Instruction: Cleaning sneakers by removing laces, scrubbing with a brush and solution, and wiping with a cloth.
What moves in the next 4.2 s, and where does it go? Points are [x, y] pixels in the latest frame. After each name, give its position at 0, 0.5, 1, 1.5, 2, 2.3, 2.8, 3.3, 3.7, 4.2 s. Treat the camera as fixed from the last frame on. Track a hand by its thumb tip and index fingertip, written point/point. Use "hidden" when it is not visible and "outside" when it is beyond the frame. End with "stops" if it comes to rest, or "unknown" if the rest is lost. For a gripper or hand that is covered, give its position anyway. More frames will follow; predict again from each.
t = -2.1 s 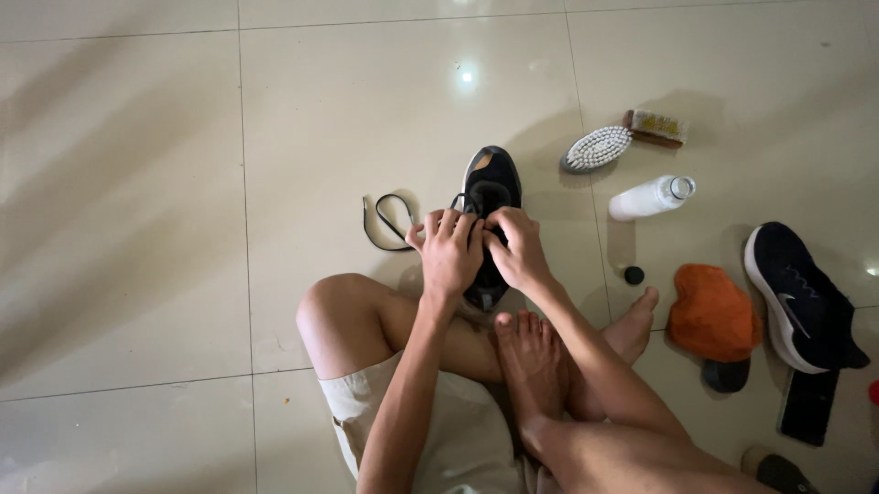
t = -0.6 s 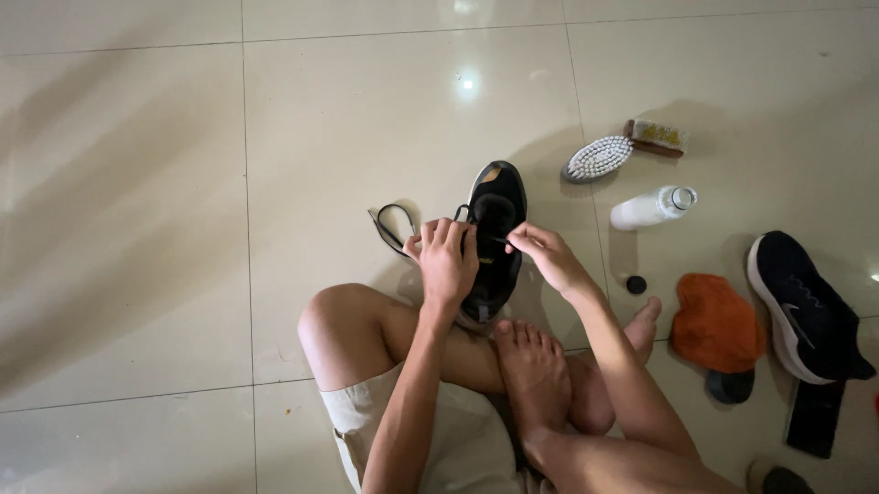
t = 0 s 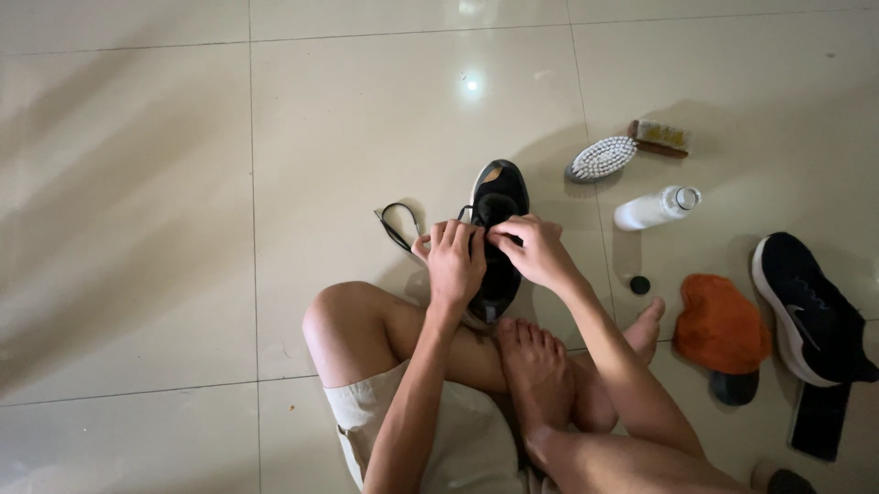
right hand: [493, 236]/[489, 232] [493, 247]/[493, 234] [486, 241]/[482, 234] [483, 243]/[486, 244] [485, 242]/[486, 247] [494, 253]/[503, 263] [487, 241]/[488, 245] [496, 259]/[510, 264] [498, 239]/[511, 247] [487, 243]/[488, 241]

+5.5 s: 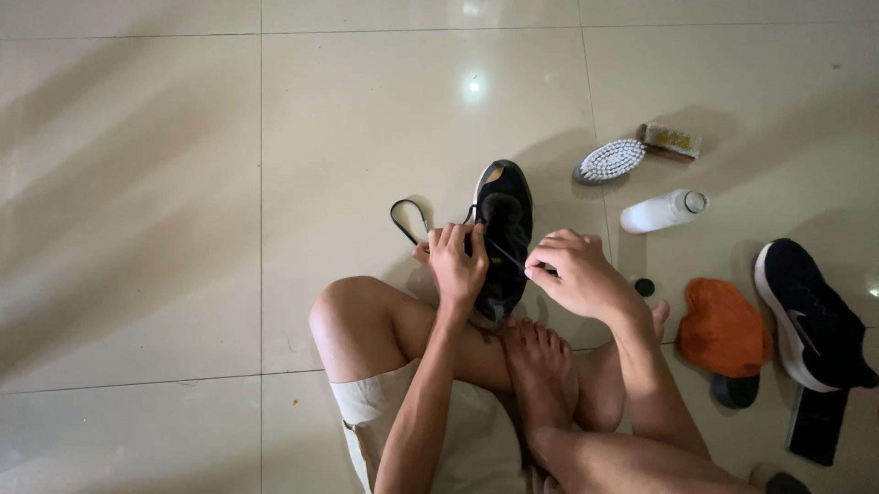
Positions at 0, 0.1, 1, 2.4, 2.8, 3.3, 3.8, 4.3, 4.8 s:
black shoelace: [464, 236] [464, 236] [472, 241] [424, 236] [424, 236] [424, 236] [424, 236] [434, 238] [436, 239]
left hand: [478, 225]/[474, 236] [480, 226]/[476, 236] [478, 223]/[476, 229] [470, 233]/[483, 213] [476, 241]/[493, 218] [494, 232]/[495, 222] [513, 235]/[506, 233] [525, 247]/[516, 244] [519, 248]/[518, 244]
right hand: [529, 271]/[536, 277] [528, 271]/[537, 282] [551, 281]/[559, 300] [525, 242]/[526, 216] [534, 221]/[527, 215] [523, 246]/[525, 213] [531, 241]/[523, 222] [535, 246]/[529, 228] [535, 232]/[534, 227]

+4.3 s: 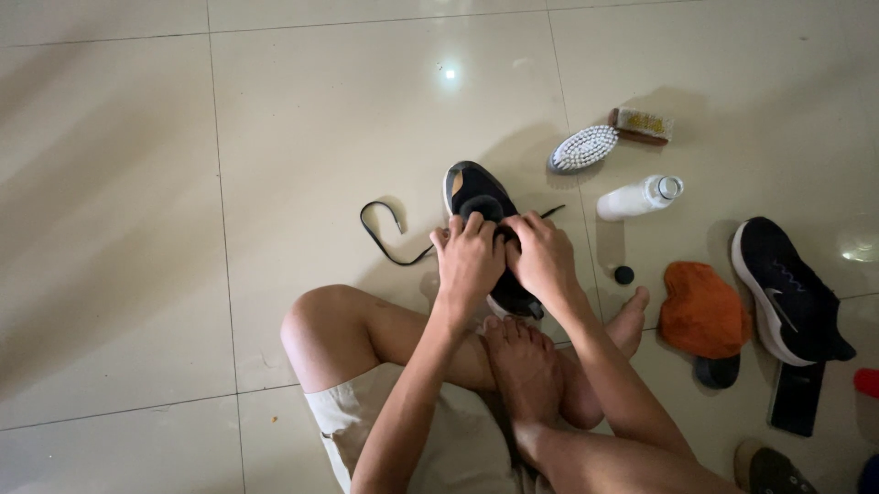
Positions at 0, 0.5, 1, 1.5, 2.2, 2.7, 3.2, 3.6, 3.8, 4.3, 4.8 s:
black shoelace: [407, 240] [407, 241] [408, 238] [411, 241] [409, 243] [445, 222] [437, 244] [435, 245] [420, 243] [439, 237] [422, 232]
left hand: [501, 243]/[492, 240] [494, 245]/[493, 240] [503, 228]/[486, 202] [505, 229]/[503, 226] [496, 241]/[492, 243] [460, 233]/[447, 207] [506, 238]/[502, 237] [496, 240]/[494, 238] [478, 255]/[477, 251] [433, 241]/[434, 244] [374, 231]/[375, 230]

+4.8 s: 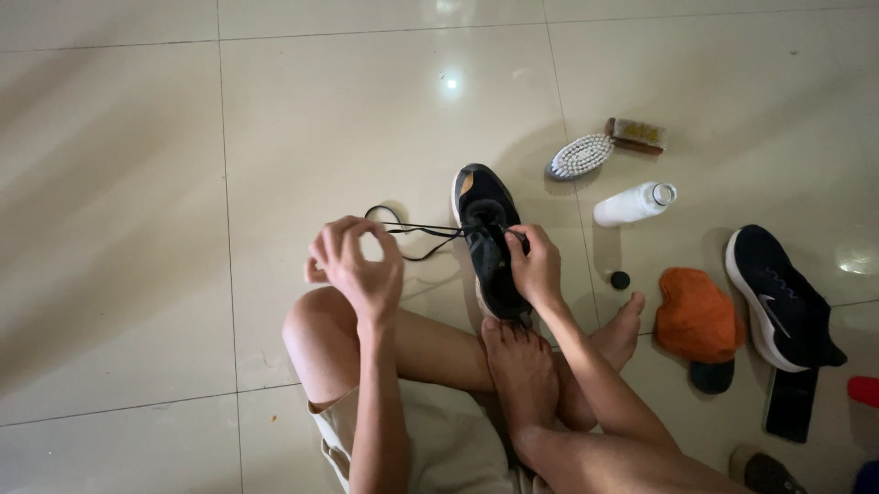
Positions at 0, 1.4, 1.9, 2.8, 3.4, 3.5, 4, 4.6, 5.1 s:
black shoelace: [422, 233] [404, 256] [404, 256] [398, 246] [398, 246] [398, 246] [400, 242] [411, 235] [410, 235]
left hand: [375, 232]/[377, 230] [478, 241]/[480, 241] [481, 253]/[476, 253] [497, 270]/[477, 229] [471, 241]/[452, 229] [471, 238]/[448, 227] [483, 237]/[472, 235] [471, 240]/[471, 210] [464, 244]/[466, 226]
right hand: [512, 231]/[511, 230] [490, 241]/[489, 236] [498, 236]/[498, 232] [498, 248]/[486, 225] [507, 249]/[485, 225] [505, 253]/[486, 231] [490, 253]/[489, 235] [484, 248]/[485, 244] [486, 250]/[482, 249]

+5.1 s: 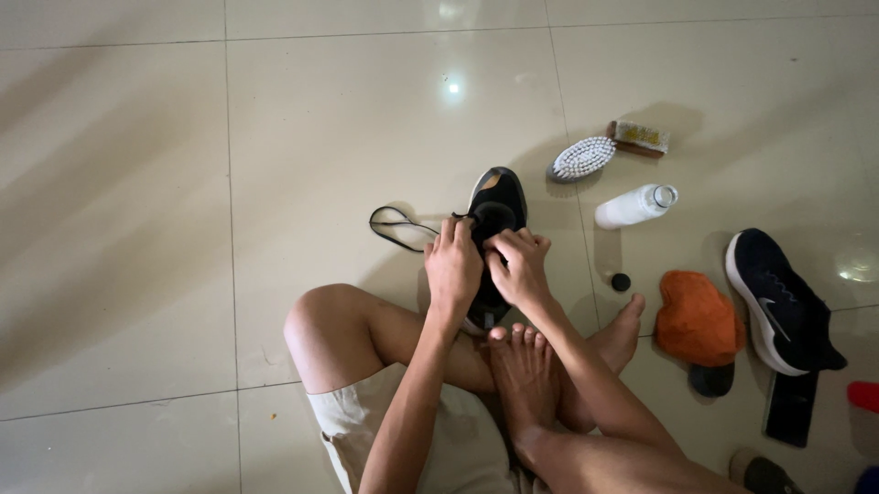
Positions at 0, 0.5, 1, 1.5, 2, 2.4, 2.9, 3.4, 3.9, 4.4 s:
right hand: [489, 248]/[485, 247] [489, 248]/[481, 239] [481, 248]/[480, 240] [492, 248]/[480, 246] [484, 246]/[482, 240] [480, 231]/[478, 233] [487, 240]/[482, 237] [478, 239]/[479, 230] [486, 236]/[482, 240] [483, 242]/[484, 251]

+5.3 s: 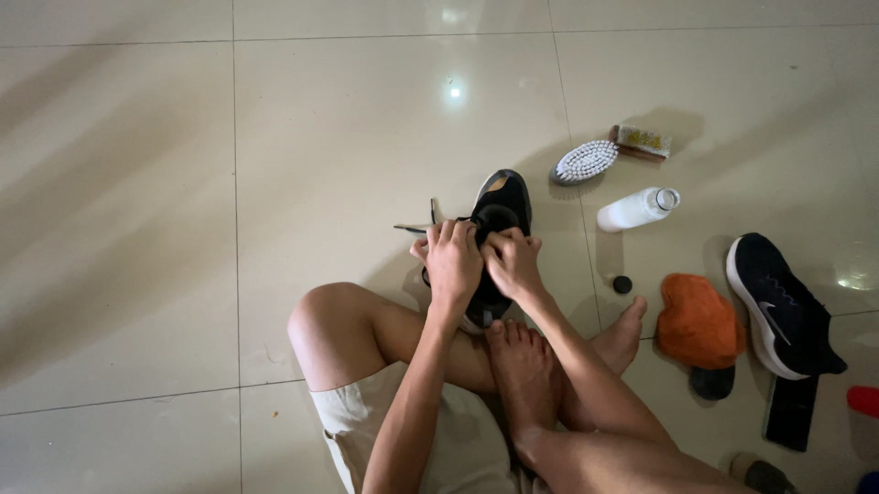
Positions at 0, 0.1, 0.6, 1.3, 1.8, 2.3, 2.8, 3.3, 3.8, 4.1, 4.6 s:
black shoelace: [431, 226] [432, 226] [439, 227] [442, 229] [442, 228] [444, 228] [446, 227] [446, 228] [450, 227] [512, 228] [531, 247]
left hand: [471, 229]/[470, 230] [467, 227]/[470, 244] [475, 230]/[471, 232] [473, 228]/[473, 231] [479, 229]/[478, 232] [474, 226]/[473, 235] [468, 227]/[472, 234] [480, 229]/[479, 232] [472, 227]/[475, 226] [474, 225]/[477, 219] [468, 225]/[484, 201]
right hand: [488, 243]/[488, 257] [479, 234]/[483, 243] [481, 251]/[488, 252] [488, 247]/[489, 253] [481, 240]/[484, 241] [481, 232]/[483, 241] [491, 237]/[501, 260] [486, 241]/[487, 247] [494, 237]/[496, 250] [566, 181]/[558, 187] [587, 250]/[586, 241]

